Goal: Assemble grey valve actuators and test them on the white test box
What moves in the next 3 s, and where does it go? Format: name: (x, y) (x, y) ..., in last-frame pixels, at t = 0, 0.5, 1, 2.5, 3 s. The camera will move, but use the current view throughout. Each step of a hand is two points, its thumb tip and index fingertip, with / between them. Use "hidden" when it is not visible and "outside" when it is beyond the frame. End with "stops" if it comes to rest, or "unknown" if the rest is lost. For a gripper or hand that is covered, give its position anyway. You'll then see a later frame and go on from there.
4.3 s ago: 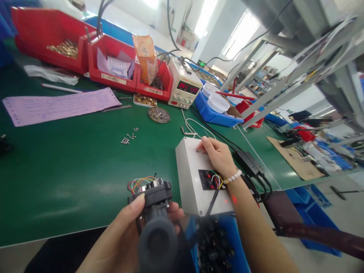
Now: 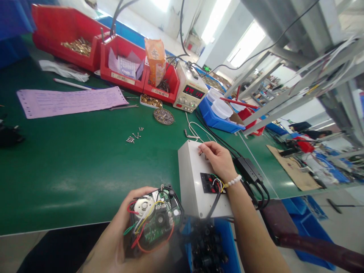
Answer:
right hand: (200, 144)/(199, 150) (200, 144)/(199, 150) (200, 145)/(199, 150) (206, 138)/(202, 155) (198, 148)/(198, 149)

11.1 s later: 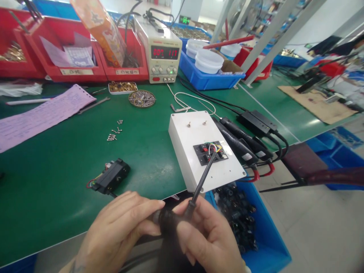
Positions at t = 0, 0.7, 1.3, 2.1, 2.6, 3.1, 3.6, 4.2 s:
black actuator with exposed circuit board: (110, 177) (110, 177) (110, 177) (110, 177) (110, 177) (110, 177) (111, 197) (100, 226)
left hand: (158, 222)/(162, 208) (168, 226)/(165, 216) (173, 224)/(168, 213) (165, 227)/(165, 212) (167, 219)/(167, 213) (108, 184)/(107, 170) (123, 206)/(97, 177) (116, 236)/(82, 202)
right hand: (173, 219)/(171, 219) (175, 221)/(173, 220) (177, 217)/(173, 215) (176, 215)/(172, 215) (172, 214)/(170, 212) (214, 175)/(213, 184) (186, 116)/(187, 124) (201, 99)/(188, 110)

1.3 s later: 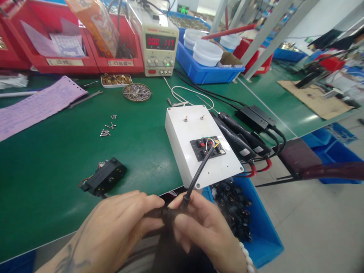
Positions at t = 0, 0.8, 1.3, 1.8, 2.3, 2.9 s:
black actuator with exposed circuit board: (105, 177) (105, 177) (105, 177) (105, 177) (114, 190) (110, 217)
left hand: (167, 222)/(163, 210) (160, 225)/(160, 209) (161, 217)/(162, 210) (101, 181)/(101, 167) (116, 204)/(87, 174) (108, 235)/(68, 201)
right hand: (172, 214)/(168, 212) (171, 213)/(168, 213) (167, 212)/(166, 209) (211, 171)/(209, 180) (183, 109)/(184, 118) (196, 87)/(183, 103)

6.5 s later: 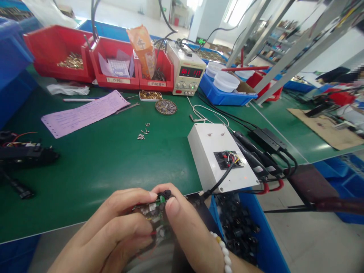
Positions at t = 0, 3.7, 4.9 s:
black actuator with exposed circuit board: (155, 215) (141, 173) (133, 167)
grey plastic valve body: hidden (189, 194) (155, 208)
right hand: (167, 197)/(148, 201) (171, 209)/(162, 181) (159, 217)/(152, 189)

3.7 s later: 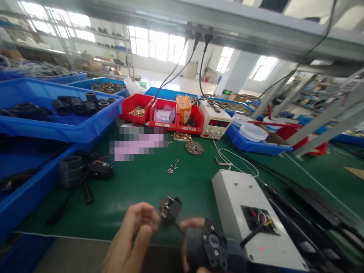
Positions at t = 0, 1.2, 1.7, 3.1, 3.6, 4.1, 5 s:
black actuator with exposed circuit board: (170, 209) (167, 203) (173, 213) (172, 218) (173, 202) (168, 198) (172, 200)
grey plastic valve body: (213, 249) (180, 252) (181, 256) (182, 258) (181, 238) (175, 220) (179, 216)
left hand: (151, 218)/(152, 213) (159, 199)/(162, 197) (157, 215)/(163, 209) (164, 223)/(166, 209) (162, 218)/(161, 184) (176, 227)/(166, 193) (178, 217)/(174, 193)
right hand: (197, 258)/(187, 224) (188, 261)/(176, 230) (186, 264)/(176, 237) (163, 257)/(168, 235) (187, 241)/(175, 228) (193, 246)/(188, 217) (167, 162)/(170, 159)

